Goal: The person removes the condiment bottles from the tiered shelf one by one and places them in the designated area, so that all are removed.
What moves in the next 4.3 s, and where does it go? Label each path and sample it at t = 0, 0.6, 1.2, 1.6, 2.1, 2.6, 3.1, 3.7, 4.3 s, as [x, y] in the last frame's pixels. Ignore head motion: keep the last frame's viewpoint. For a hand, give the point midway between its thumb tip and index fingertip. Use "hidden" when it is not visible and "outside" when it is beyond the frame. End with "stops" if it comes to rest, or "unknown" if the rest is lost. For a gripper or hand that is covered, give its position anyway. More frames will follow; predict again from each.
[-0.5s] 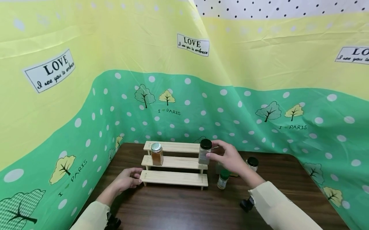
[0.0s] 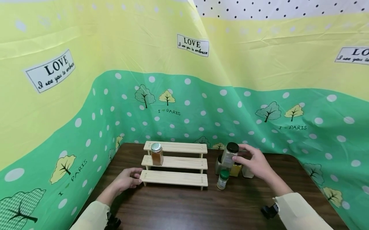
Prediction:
black-lidded glass jar of grey seasoning: [230, 155] [239, 169] [237, 177] stops
right hand: [242, 151] [250, 166] [246, 175] [247, 176] [249, 177] [249, 173] [237, 161] [201, 152] [172, 152]

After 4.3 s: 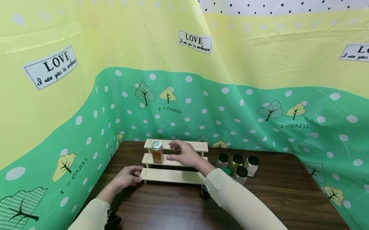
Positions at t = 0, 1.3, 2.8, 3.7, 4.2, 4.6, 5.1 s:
silver-lidded glass jar of orange spice: [157, 153] [157, 152] [186, 151] [228, 148] [250, 152] [259, 161] [256, 174]
right hand: [173, 151] [164, 151] [195, 150] [238, 146] [262, 150] [270, 160] [267, 172]

